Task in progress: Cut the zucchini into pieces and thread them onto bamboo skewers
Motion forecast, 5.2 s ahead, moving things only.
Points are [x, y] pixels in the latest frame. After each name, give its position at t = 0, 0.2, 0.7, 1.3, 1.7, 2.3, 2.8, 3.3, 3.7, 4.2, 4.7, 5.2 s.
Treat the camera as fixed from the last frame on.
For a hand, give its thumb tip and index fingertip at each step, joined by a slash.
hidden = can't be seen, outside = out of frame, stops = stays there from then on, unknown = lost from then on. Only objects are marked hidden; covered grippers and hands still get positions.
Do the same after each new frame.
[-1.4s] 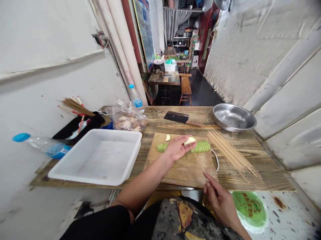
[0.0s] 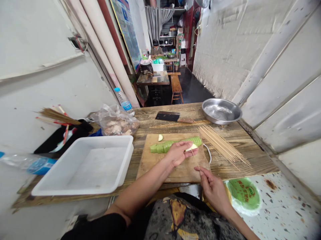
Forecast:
bamboo skewer: [197, 162] [196, 162] [196, 162] [196, 163] [198, 164] [201, 167] [222, 171] [219, 174] [205, 162] [195, 162] [197, 162] [198, 161]
half-moon zucchini slice: [192, 147] [191, 148] [193, 150] [193, 151] [196, 154] [200, 161] [222, 166] [219, 170] [207, 166] [197, 167] [199, 168] [201, 168]
half-moon zucchini slice: hidden hidden hidden hidden hidden hidden hidden [199, 136] [191, 137] [185, 140] [186, 140] [189, 141]
left hand: [192, 143]/[193, 143] [193, 144]/[193, 144] [194, 147]/[194, 146] [193, 148]/[194, 146] [195, 150]/[196, 149] [200, 155]/[199, 154] [210, 145]/[206, 133] [203, 141]/[202, 130] [191, 139]/[191, 134] [183, 136]/[184, 136] [186, 136]/[186, 136] [188, 137]/[189, 136]
right hand: [201, 172]/[194, 168] [200, 173]/[194, 168] [200, 172]/[193, 168] [200, 171]/[194, 169] [199, 166]/[194, 167] [202, 170]/[198, 175] [222, 171]/[216, 175] [219, 175]/[214, 179] [208, 171]/[203, 176] [199, 173]/[194, 177] [200, 173]/[195, 178] [202, 173]/[197, 178]

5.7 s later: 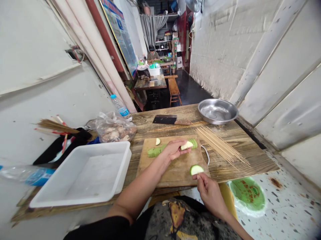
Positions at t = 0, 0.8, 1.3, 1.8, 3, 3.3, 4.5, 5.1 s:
bamboo skewer: [195, 164] [195, 161] [196, 164] [216, 161] [196, 162] stops
half-moon zucchini slice: [197, 170] [196, 167] [196, 165] [216, 165] [198, 166] stops
half-moon zucchini slice: [187, 145] [190, 150] [194, 158] [214, 157] [195, 158] stops
left hand: [187, 142]/[188, 141] [189, 147]/[191, 146] [194, 154]/[194, 153] [199, 146]/[196, 135] [187, 139]/[188, 137] [184, 138]/[186, 137] [186, 138]/[188, 138] [191, 141]/[192, 142]
right hand: [198, 176]/[193, 181] [197, 172]/[192, 175] [197, 171]/[192, 174] [216, 171]/[211, 172] [200, 172]/[195, 175] stops

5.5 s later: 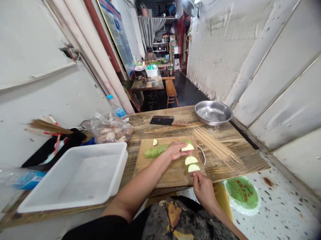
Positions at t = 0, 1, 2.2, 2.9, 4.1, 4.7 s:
bamboo skewer: [193, 164] [198, 152] [205, 155] [199, 156] [190, 159] [189, 160]
half-moon zucchini slice: [194, 168] [198, 156] [206, 159] [200, 159] [192, 162] [191, 163]
half-moon zucchini slice: [191, 161] [197, 149] [204, 151] [198, 153] [188, 156] [187, 157]
half-moon zucchini slice: [187, 147] [196, 142] [204, 145] [196, 145] [186, 149] [183, 150]
small zucchini end slice: [155, 142] [155, 142] [155, 142] [155, 142] [171, 136] [175, 140]
left hand: [188, 144]/[189, 145] [193, 150]/[195, 147] [195, 151]/[194, 141] [155, 141]/[160, 136] [173, 140]/[175, 137] [175, 139]/[175, 137]
right hand: [194, 173]/[190, 177] [199, 161]/[194, 163] [207, 166]/[202, 165] [201, 168]/[199, 166] [195, 171]/[191, 169] [194, 172]/[191, 168]

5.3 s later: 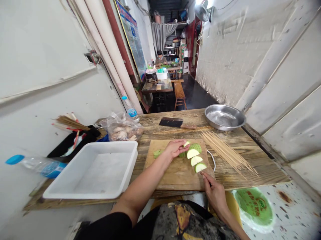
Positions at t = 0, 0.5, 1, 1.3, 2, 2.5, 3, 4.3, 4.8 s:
bamboo skewer: [199, 164] [199, 164] [199, 165] [199, 165] [199, 166] [199, 167] [199, 168] [224, 117] [223, 119]
half-moon zucchini slice: [201, 167] [201, 168] [201, 168] [201, 169] [201, 170] [201, 171] [201, 171] [225, 117] [225, 119]
half-moon zucchini slice: [196, 161] [196, 161] [196, 161] [197, 161] [197, 162] [197, 163] [197, 164] [223, 115] [222, 118]
half-moon zucchini slice: [193, 153] [193, 153] [193, 154] [193, 154] [194, 155] [194, 156] [194, 157] [220, 113] [220, 117]
small zucchini end slice: [187, 143] [187, 144] [187, 144] [187, 144] [190, 147] [191, 150] [191, 151] [218, 112] [217, 116]
left hand: [186, 141]/[186, 141] [187, 142]/[187, 141] [187, 142]/[187, 141] [187, 142]/[187, 141] [190, 145]/[190, 144] [191, 148]/[191, 147] [192, 150]/[192, 148] unknown
right hand: [204, 177]/[200, 173] [204, 178]/[199, 173] [204, 178]/[199, 174] [204, 179]/[199, 174] [204, 180]/[200, 174] [204, 181]/[200, 175] [203, 181]/[199, 176] [226, 118]/[229, 118] [234, 116]/[235, 117]

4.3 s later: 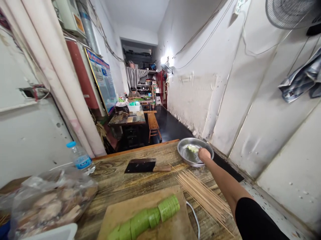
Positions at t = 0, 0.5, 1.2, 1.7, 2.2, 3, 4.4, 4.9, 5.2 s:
bamboo skewer: hidden hidden hidden [203, 185] [194, 215] [182, 234] outside outside outside
half-moon zucchini slice: hidden hidden hidden [178, 198] [178, 194] [156, 205] [161, 206] [162, 208] [164, 209]
right hand: [197, 152]/[199, 151] [203, 150]/[204, 150] [212, 190]/[213, 195] [215, 200]/[210, 197] [201, 234]/[200, 230] outside outside outside outside

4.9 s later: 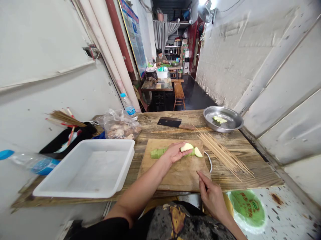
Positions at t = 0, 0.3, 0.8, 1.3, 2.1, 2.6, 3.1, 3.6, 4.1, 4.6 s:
bamboo skewer: [197, 171] [196, 169] [195, 164] [195, 168] [195, 172] [195, 172] [202, 168] [213, 167] [214, 172] [206, 171]
half-moon zucchini slice: [187, 147] [187, 148] [191, 147] [194, 142] [196, 148] [197, 150] [201, 155] [213, 160] [213, 167] [206, 168]
half-moon zucchini slice: [198, 153] [198, 153] [198, 153] [198, 153] [198, 153] [198, 153] [198, 153] [198, 153] [201, 149] [195, 141]
left hand: [185, 143]/[187, 142] [187, 144]/[188, 144] [189, 142]/[191, 143] [192, 137]/[191, 139] [194, 143]/[194, 144] [195, 145]/[194, 147] [201, 150]/[200, 154] [201, 154]/[205, 151] [203, 150]/[207, 145] [198, 139]/[198, 136]
right hand: [200, 181]/[195, 171] [200, 180]/[194, 170] [197, 171]/[193, 166] [195, 166]/[189, 162] [195, 166]/[190, 168] [195, 166]/[190, 168] [200, 161]/[196, 162] [213, 165]/[207, 167] [213, 171]/[208, 174] [207, 175]/[201, 178]

